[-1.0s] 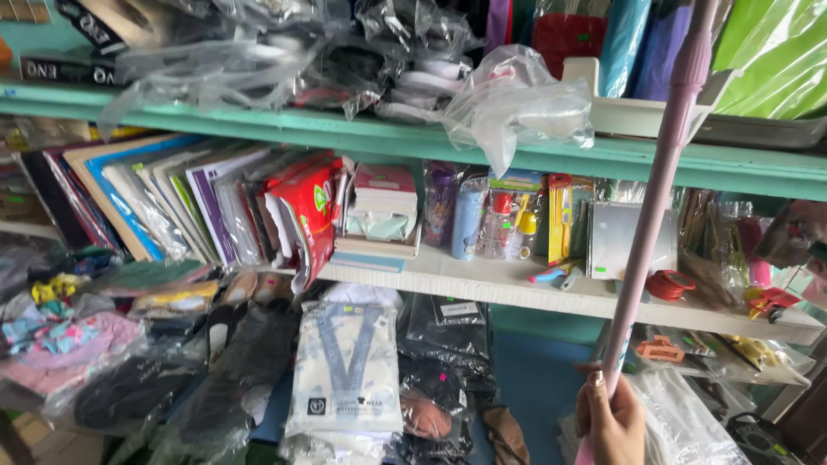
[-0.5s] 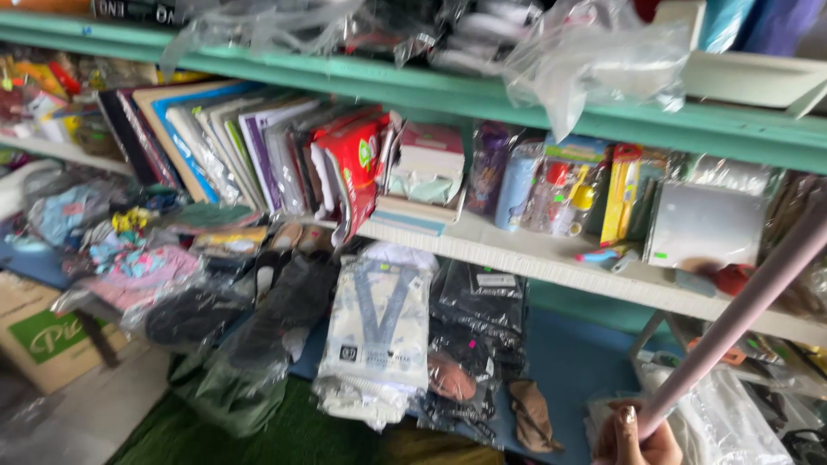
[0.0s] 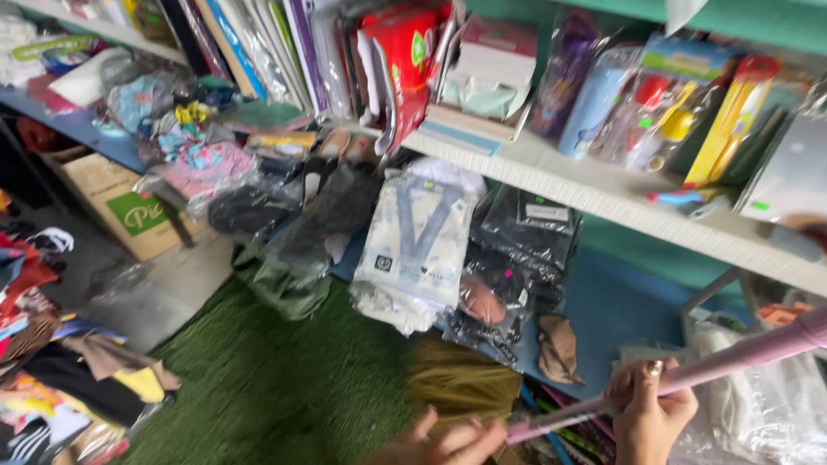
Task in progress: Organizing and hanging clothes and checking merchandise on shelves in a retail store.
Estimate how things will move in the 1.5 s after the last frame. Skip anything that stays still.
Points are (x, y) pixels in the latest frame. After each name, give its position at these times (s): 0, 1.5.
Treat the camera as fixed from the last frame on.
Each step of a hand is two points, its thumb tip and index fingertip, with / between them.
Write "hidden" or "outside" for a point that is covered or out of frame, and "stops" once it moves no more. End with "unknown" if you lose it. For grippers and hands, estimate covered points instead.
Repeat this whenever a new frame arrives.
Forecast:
pink forked clothes-hanging pole: (698, 371) outside
right hand: (658, 359)/(641, 379) outside

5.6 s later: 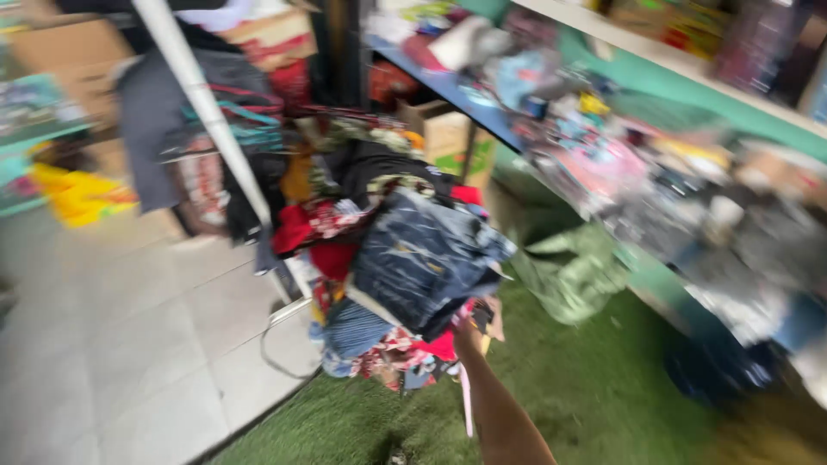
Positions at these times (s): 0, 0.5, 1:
pink forked clothes-hanging pole: (465, 385) (299, 463) outside
right hand: (460, 312)/(461, 302) (232, 446)/(218, 438) outside

